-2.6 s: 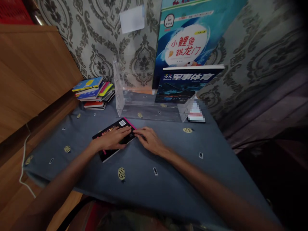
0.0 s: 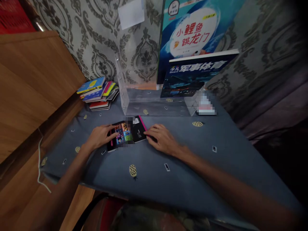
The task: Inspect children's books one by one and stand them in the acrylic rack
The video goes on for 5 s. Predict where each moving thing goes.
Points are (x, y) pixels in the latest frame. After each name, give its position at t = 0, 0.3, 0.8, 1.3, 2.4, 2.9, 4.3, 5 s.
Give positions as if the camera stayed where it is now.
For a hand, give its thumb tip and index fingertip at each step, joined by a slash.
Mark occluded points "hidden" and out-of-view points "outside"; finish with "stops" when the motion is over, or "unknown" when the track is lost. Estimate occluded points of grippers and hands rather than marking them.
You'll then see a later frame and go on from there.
black and magenta children's book: (126, 133) (132, 138) (132, 137) (132, 139) (129, 137) (129, 133) stops
left hand: (119, 133)/(117, 127) (125, 159)/(123, 144) (123, 162)/(123, 153) (120, 159)/(123, 156) (120, 154)/(117, 146) (123, 149)/(118, 144) (126, 127)/(125, 121) (136, 152)/(136, 144)
right hand: (147, 136)/(143, 134) (151, 134)/(148, 133) (132, 149)/(125, 149) (134, 153)/(125, 153) (134, 151)/(130, 146) (134, 144)/(129, 140) (140, 135)/(137, 127) (148, 150)/(137, 142)

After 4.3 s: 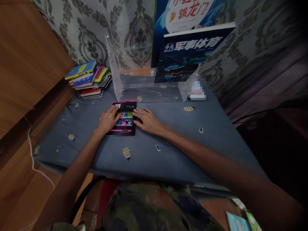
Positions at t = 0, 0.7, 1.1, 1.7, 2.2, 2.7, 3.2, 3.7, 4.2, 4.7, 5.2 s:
black and magenta children's book: (123, 118) (123, 117) (124, 116) (125, 116) (126, 118) (150, 122) stops
left hand: (120, 114)/(119, 107) (130, 136)/(130, 129) (130, 134)/(132, 130) (131, 134)/(132, 130) (120, 122)/(119, 114) (144, 127)/(144, 119) (144, 112)/(144, 107) (159, 108)/(163, 103) (156, 107)/(162, 100) (156, 107)/(163, 101) (157, 107)/(163, 104)
right hand: (134, 121)/(131, 113) (141, 134)/(131, 126) (144, 131)/(134, 120) (142, 135)/(133, 130) (142, 136)/(133, 132) (160, 124)/(155, 121) (162, 126)/(157, 123) (162, 126)/(159, 125) (162, 107)/(160, 103) (166, 113)/(160, 107) (173, 122)/(164, 113)

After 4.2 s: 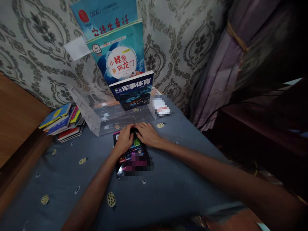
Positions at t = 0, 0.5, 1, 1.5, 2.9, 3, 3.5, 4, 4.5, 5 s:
black and magenta children's book: (131, 151) (131, 150) (131, 150) (132, 149) (130, 152) (130, 152) (138, 202) (124, 165) (132, 144) (135, 148)
left hand: (131, 134)/(135, 125) (132, 133)/(135, 126) (132, 133)/(137, 129) (142, 167)/(151, 161) (126, 182)/(127, 172) (130, 185)/(127, 172) outside/(131, 217) (102, 168)/(101, 156) (115, 139)/(111, 133) (120, 143)/(120, 138)
right hand: (136, 132)/(134, 128) (141, 138)/(134, 133) (148, 146)/(138, 139) (148, 146)/(139, 137) (142, 158)/(139, 149) (142, 159)/(139, 152) outside/(154, 214) (152, 164)/(145, 163) (141, 136)/(145, 139) (145, 145)/(145, 140)

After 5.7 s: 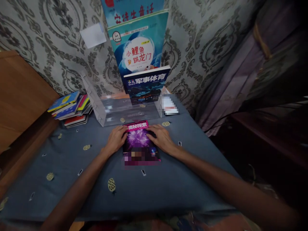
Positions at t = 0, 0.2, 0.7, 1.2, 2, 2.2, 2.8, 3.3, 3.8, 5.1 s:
left hand: (126, 133)/(130, 130) (131, 131)/(136, 128) (140, 128)/(147, 124) (140, 128)/(147, 125) (141, 129)/(148, 125) (142, 129)/(148, 125) (141, 129)/(148, 125) (141, 129)/(148, 126) (141, 129)/(148, 125) (143, 137)/(151, 136)
right hand: (147, 134)/(144, 130) (147, 134)/(144, 130) (148, 133)/(143, 127) (149, 128)/(144, 121) (151, 127)/(144, 121) (151, 128)/(144, 121) (151, 128)/(143, 121) (151, 128)/(143, 121) (152, 126)/(144, 120) (151, 127)/(144, 124)

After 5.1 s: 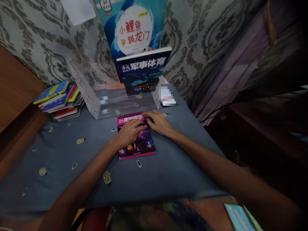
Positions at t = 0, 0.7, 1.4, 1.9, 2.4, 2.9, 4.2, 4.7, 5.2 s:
left hand: (139, 130)/(148, 128) (151, 156)/(154, 151) (150, 156)/(152, 149) (149, 154)/(152, 150) (136, 141)/(140, 137) (119, 125)/(122, 120) (119, 125)/(121, 121) (118, 125)/(120, 122) (123, 126)/(120, 115)
right hand: (147, 119)/(140, 117) (144, 125)/(140, 118) (152, 156)/(146, 135) (152, 157)/(146, 135) (152, 154)/(146, 137) (144, 141)/(141, 128) (135, 127)/(133, 119) (139, 124)/(138, 117) (140, 124)/(139, 117)

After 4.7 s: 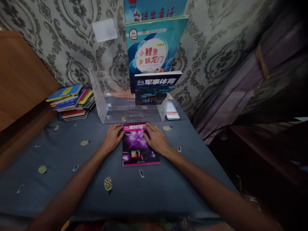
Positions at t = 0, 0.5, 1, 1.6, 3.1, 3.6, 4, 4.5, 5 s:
black and magenta children's book: (139, 143) (140, 141) (142, 137) (147, 130) (153, 94) (155, 75) (156, 83) (152, 88) (152, 87)
left hand: (123, 131)/(125, 128) (130, 132)/(126, 121) (128, 129)/(128, 121) (134, 123)/(135, 113) (137, 106)/(140, 95) (139, 86)/(141, 78) (139, 88)/(141, 82) (136, 90)/(134, 88) (136, 89)/(135, 88)
right hand: (144, 133)/(143, 126) (145, 132)/(143, 125) (149, 123)/(143, 124) (160, 113)/(148, 114) (162, 106)/(158, 101) (166, 84)/(162, 79) (166, 88)/(164, 85) (167, 86)/(167, 81) (168, 84)/(164, 86)

